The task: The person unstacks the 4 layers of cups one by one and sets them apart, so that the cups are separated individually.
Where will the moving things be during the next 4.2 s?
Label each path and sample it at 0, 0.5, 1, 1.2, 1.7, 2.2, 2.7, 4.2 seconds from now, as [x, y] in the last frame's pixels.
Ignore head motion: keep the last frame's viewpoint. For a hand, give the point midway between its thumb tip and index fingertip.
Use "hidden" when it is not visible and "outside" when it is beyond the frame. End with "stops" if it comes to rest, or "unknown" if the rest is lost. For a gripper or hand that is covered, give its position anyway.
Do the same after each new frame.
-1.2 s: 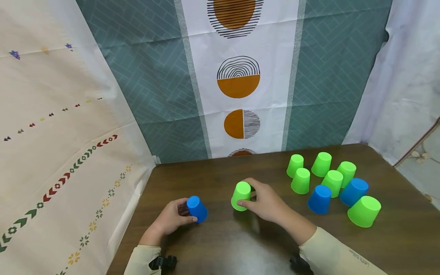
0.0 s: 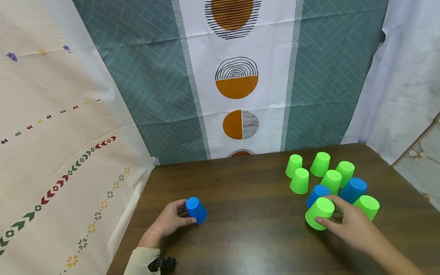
green plastic cup: [320, 213] [323, 222] stops
blue plastic cup: [196, 210] [196, 210] [196, 211] [196, 211] [196, 211] [196, 210] [196, 210] [295, 215]
right hand: [316, 209] [319, 219] stops

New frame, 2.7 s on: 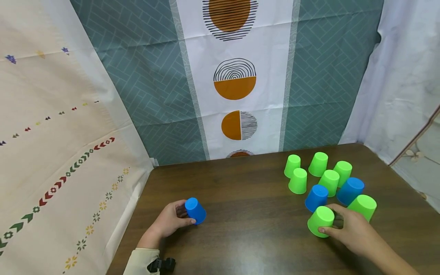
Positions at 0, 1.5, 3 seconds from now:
blue plastic cup: [195, 211] [293, 215] [295, 216]
left hand: [192, 212] [291, 217] [292, 217]

